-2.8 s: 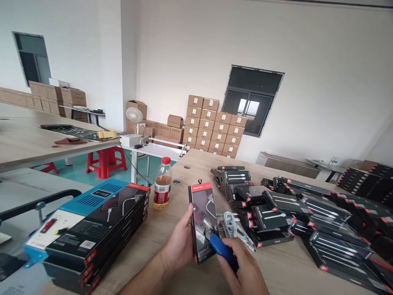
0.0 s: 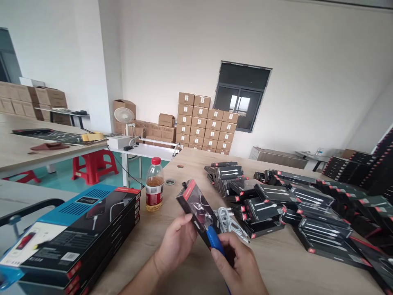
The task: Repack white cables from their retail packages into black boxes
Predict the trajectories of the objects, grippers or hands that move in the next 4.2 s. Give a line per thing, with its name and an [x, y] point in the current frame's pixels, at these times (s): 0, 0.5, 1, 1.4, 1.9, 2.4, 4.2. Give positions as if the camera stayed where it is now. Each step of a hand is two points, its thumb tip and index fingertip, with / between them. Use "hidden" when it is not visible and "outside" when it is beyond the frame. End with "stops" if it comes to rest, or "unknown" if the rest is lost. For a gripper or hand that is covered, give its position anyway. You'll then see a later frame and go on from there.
black retail cable box with red stripe: [199, 215] [196, 216] [192, 221] [194, 218] [223, 254] [206, 242] [235, 265]
blue utility knife: [216, 244] [217, 245] [226, 242] [221, 249] [242, 239] hidden [291, 279]
clear plastic wrap: hidden [204, 236] [197, 227] [201, 235] [224, 258] [204, 238] [229, 261]
left hand: [195, 211]/[204, 203] [211, 229]/[211, 209] [196, 218]/[201, 205] [202, 224]/[206, 208] [218, 264]/[224, 252] [201, 220]/[210, 223] [221, 289]/[238, 275]
right hand: [214, 248]/[212, 246] [215, 236]/[215, 238] [225, 246]/[225, 245] [217, 251]/[217, 249] [236, 228]/[238, 225] unknown

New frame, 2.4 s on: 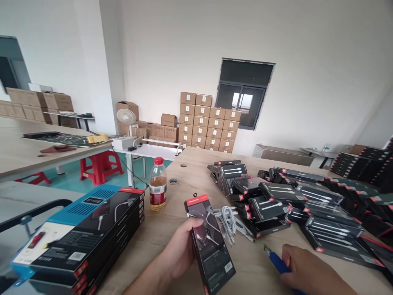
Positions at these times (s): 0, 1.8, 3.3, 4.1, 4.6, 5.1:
black retail cable box with red stripe: [209, 242] [239, 266] [218, 248] hidden hidden [208, 239]
clear plastic wrap: [208, 238] [233, 262] [226, 253] outside hidden hidden
left hand: [203, 220]/[213, 223] [225, 290]/[242, 276] [228, 238]/[231, 241] unknown

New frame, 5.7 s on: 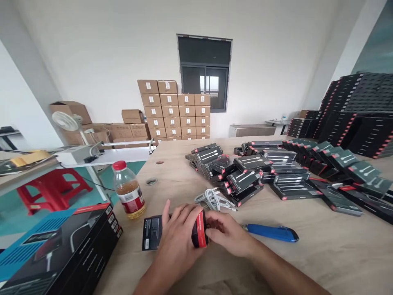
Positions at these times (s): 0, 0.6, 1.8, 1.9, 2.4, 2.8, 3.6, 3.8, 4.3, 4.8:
black retail cable box with red stripe: [175, 231] [181, 229] [181, 230] [181, 229] [189, 227] [183, 224] [175, 226] [174, 226] [166, 229] [165, 238]
black inner tray: hidden hidden hidden hidden hidden hidden hidden hidden [219, 204] [218, 217]
left hand: [202, 235]/[207, 212] [202, 235]/[215, 211] [202, 238]/[217, 214] [203, 238]/[218, 214] [209, 235]/[218, 211] [203, 230]/[208, 207] [195, 225]/[203, 205] [197, 222]/[204, 203] [191, 225]/[196, 197] [194, 240]/[201, 210]
right hand: [206, 230]/[200, 228] [210, 235]/[202, 226] [209, 232]/[199, 225] [210, 230]/[201, 223] [216, 220]/[209, 220] [212, 223]/[208, 220] [214, 216]/[203, 216] [207, 216]/[199, 214] [239, 185]/[241, 182] [231, 201]/[230, 204]

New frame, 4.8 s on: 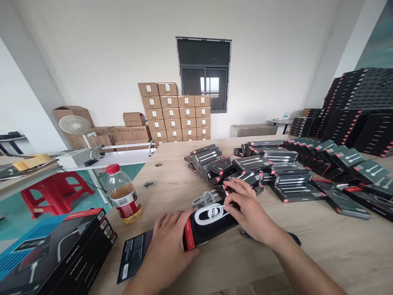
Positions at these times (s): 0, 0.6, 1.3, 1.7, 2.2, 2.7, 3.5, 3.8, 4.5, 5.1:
black retail cable box with red stripe: [157, 246] [148, 266] [148, 255] [161, 248] [175, 240] [192, 249] [196, 258] [197, 258] [198, 231] [9, 274]
black inner tray: [214, 223] [217, 238] [205, 214] [197, 231] hidden hidden hidden hidden hidden hidden
coiled white cable: [210, 215] [210, 199] hidden hidden hidden hidden hidden hidden hidden hidden
left hand: [188, 247]/[196, 215] [201, 259]/[198, 217] [188, 240]/[185, 200] [193, 241]/[199, 208] [187, 232]/[166, 218] [177, 236]/[182, 227] [176, 240]/[189, 232] [176, 241]/[190, 235] [200, 250]/[190, 207] [43, 264]/[42, 226]
right hand: [227, 205]/[226, 209] [227, 198]/[226, 202] [226, 194]/[220, 193] [204, 220]/[196, 213] [200, 249]/[202, 216] [212, 231]/[203, 220] [213, 232]/[206, 227] [213, 232]/[207, 231] [216, 214]/[212, 208] [202, 231]/[194, 235]

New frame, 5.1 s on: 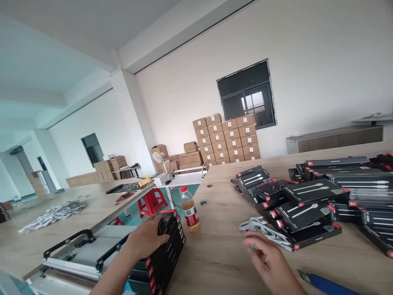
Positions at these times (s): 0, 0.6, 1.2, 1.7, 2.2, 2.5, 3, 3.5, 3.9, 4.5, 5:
black retail cable box with red stripe: [154, 234] [156, 235] [158, 225] [153, 228] stops
blue utility knife: [332, 286] [332, 286] [332, 286] [332, 286] [332, 286] [332, 286] [332, 286] [263, 254] [225, 237] [225, 242] [225, 241]
black retail cable box with red stripe: [312, 191] [312, 191] [312, 191] [312, 191] [302, 182] [302, 183] [230, 229] [214, 226] [213, 224] [215, 228] [215, 227]
left hand: [164, 233]/[161, 214] [162, 240]/[165, 217] [172, 218]/[166, 201] [248, 244]/[254, 235] [241, 235]/[246, 231] [241, 234]/[245, 228] [226, 217]/[238, 219] [204, 212]/[219, 212] [205, 212]/[218, 215] [206, 214]/[219, 217] [207, 214]/[221, 218]
right hand: [249, 246]/[242, 247] [250, 253]/[240, 255] [252, 255]/[240, 253] [308, 202]/[318, 196] [304, 187]/[303, 191] [298, 183]/[298, 189] [271, 269]/[261, 251] unknown

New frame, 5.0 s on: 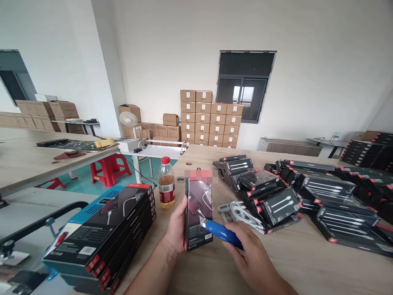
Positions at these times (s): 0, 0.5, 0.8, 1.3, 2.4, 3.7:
blue utility knife: [222, 232] [224, 232] [223, 232] [224, 231] [224, 234] [244, 214]
black retail cable box with red stripe: [199, 211] [198, 210] [199, 211] [200, 213] [199, 213] [212, 219]
left hand: [191, 195]/[207, 201] [187, 193]/[207, 196] [191, 195]/[209, 201] [195, 198]/[210, 203] [191, 198]/[210, 204] [203, 198]/[222, 209]
right hand: [228, 239]/[223, 229] [230, 239]/[225, 230] [229, 239]/[224, 231] [230, 238]/[225, 229] [230, 240]/[224, 231] [245, 221]/[245, 212]

